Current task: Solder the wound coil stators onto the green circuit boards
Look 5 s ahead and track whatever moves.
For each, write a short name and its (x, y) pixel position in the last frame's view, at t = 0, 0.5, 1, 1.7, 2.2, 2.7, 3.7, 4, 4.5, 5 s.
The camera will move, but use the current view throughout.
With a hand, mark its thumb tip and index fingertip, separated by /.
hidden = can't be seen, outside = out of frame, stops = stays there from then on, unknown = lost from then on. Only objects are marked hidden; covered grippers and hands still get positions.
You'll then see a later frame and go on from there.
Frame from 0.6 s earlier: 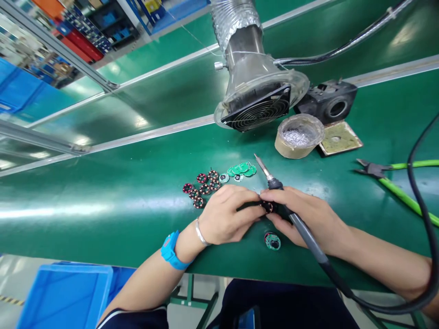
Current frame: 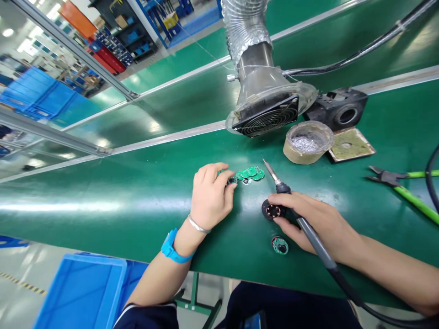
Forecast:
soldering iron: (307, 228) (307, 229) (315, 233) (303, 231) (303, 228) (309, 232) (329, 260) (322, 255) (318, 253) (325, 230)
round green circuit board: (232, 181) (241, 187) (255, 204) (274, 212) stops
left hand: (233, 184)/(235, 177) (243, 193)/(243, 183) (259, 204)/(253, 204) (260, 208)/(264, 205) (267, 213)/(268, 212) (266, 209)/(269, 211) (261, 207)/(264, 209) stops
right hand: (282, 217)/(270, 202) (283, 217)/(271, 202) (279, 220)/(274, 204) (282, 217)/(265, 206) (281, 217)/(267, 203) (285, 218)/(271, 210) (303, 239)/(290, 232) (302, 238)/(284, 228) (299, 235)/(283, 230) (301, 214)/(287, 200)

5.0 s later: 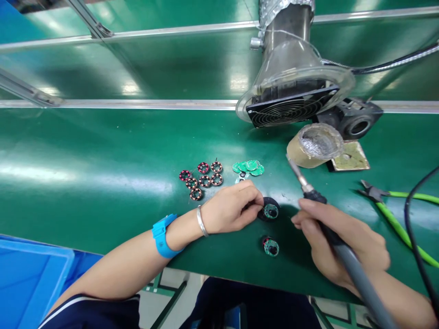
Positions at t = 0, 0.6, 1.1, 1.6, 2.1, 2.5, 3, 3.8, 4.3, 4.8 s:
soldering iron: (339, 245) (307, 234) (306, 237) (303, 239) (319, 242) (356, 256) (345, 256) (357, 244) (316, 233) (311, 233)
left hand: (257, 207)/(259, 210) (265, 218)/(263, 217) (262, 214)/(259, 212) (260, 212)/(259, 209) (259, 209)/(259, 210) (260, 211)/(259, 211) (259, 211)/(259, 211) (259, 210)/(259, 210) (273, 224)/(268, 206) (264, 220)/(259, 215)
right hand: (305, 222)/(301, 207) (279, 213)/(271, 206) (278, 213)/(269, 206) (280, 217)/(270, 209) (290, 217)/(278, 208) (326, 240)/(315, 226) (316, 240)/(305, 230) (322, 227)/(320, 202) (284, 212)/(278, 202) (280, 214)/(274, 202)

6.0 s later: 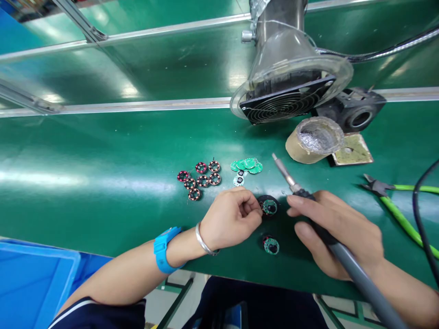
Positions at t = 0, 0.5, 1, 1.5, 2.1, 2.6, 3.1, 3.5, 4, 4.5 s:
soldering iron: (333, 243) (346, 252) (344, 253) (357, 253) (307, 236) (325, 231) (306, 230) (310, 227) (308, 228) (308, 231)
round green circuit board: (270, 207) (267, 206) (267, 206) (267, 207) (270, 213) (283, 215) (274, 210) (278, 214) (278, 252) hidden
stator with green board attached: (270, 245) (270, 245) (270, 245) (270, 245) (270, 245) (270, 245) (270, 245) (270, 245) (270, 245) (235, 196)
left hand: (255, 213)/(255, 217) (254, 215)/(257, 218) (255, 215)/(257, 218) (254, 214)/(258, 218) (257, 215)/(258, 214) (264, 213)/(269, 213) (260, 215)/(271, 214) (267, 217)/(266, 212) (270, 263)/(267, 237) (241, 207)/(234, 185)
right hand: (298, 221)/(288, 200) (321, 241)/(308, 233) (318, 240)/(303, 231) (328, 242)/(313, 227) (278, 217)/(270, 208) (284, 219)/(284, 203) (274, 215)/(268, 201) (281, 217)/(276, 201) stops

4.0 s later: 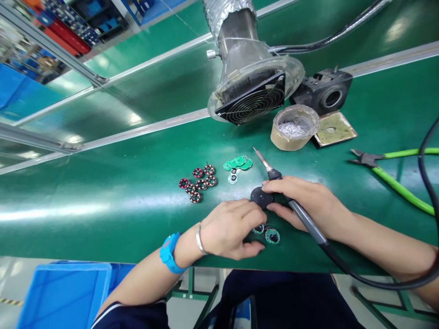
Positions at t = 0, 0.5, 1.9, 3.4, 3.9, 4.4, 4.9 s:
soldering iron: (297, 208) (298, 212) (297, 213) (288, 210) (291, 211) (291, 211) (304, 218)
round green circuit board: (259, 228) (207, 193) (144, 109) stops
stator with green board attached: (272, 236) (224, 190) (149, 105) stops
wound coil stator: (209, 170) (209, 170) (227, 189) (262, 199) stops
round green circuit board: (233, 178) (233, 178) (233, 178) (233, 178) (234, 179) (235, 179) (262, 197)
left hand: (269, 247)/(265, 225) (233, 199)/(226, 182) (235, 198)/(236, 182) (251, 197)/(244, 208) (232, 179)/(231, 191) (235, 183)/(231, 180) (258, 206)/(254, 180)
right hand: (275, 202)/(266, 191) (275, 202)/(265, 192) (276, 204)/(265, 195) (266, 203)/(257, 195) (266, 205)/(260, 195) (265, 204)/(259, 193) (274, 205)/(265, 198)

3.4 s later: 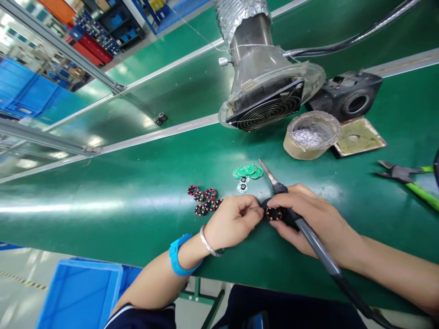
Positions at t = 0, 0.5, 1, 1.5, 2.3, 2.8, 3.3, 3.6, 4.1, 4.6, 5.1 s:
soldering iron: (304, 228) (307, 229) (308, 229) (324, 241) (314, 234) (318, 246) (336, 252) (360, 272) (351, 274) (353, 280) (361, 280)
round green circuit board: (242, 186) (243, 188) (244, 189) (274, 212) stops
left hand: (262, 209)/(254, 221) (242, 190)/(241, 203) (244, 193)/(240, 189) (270, 222)/(266, 193) (267, 216)/(271, 213) (270, 218)/(270, 218) (263, 216)/(268, 219) stops
right hand: (278, 217)/(269, 208) (279, 219)/(272, 209) (278, 219)/(271, 207) (288, 221)/(278, 214) (283, 221)/(274, 208) (290, 226)/(277, 225) (304, 226)/(281, 218) (336, 254)/(307, 237) (320, 252)/(301, 246) (320, 253)/(304, 247) (329, 258)/(307, 248)

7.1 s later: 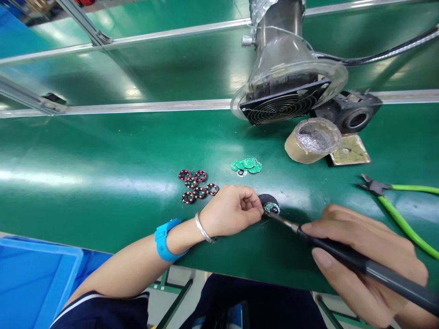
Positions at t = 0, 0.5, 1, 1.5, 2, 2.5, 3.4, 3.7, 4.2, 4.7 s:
soldering iron: (348, 256) (347, 256) (359, 258) (348, 256) (362, 259) (357, 240) (305, 233) (302, 234) (309, 243) (309, 240)
left hand: (259, 214)/(259, 216) (258, 213)/(259, 216) (258, 213)/(260, 217) (258, 213)/(260, 217) (258, 212)/(259, 216) (256, 218)/(261, 210) (266, 219)/(264, 223) (259, 211)/(255, 213) (265, 217)/(262, 218) (254, 216)/(256, 217)
right hand: (321, 244)/(304, 236) (322, 244)/(307, 236) (326, 242)/(311, 230) (318, 242)/(302, 233) (331, 247)/(317, 237) (315, 215)/(315, 195) (279, 211)/(273, 204) (276, 214)/(271, 204) (283, 220)/(273, 214) (284, 219)/(271, 209)

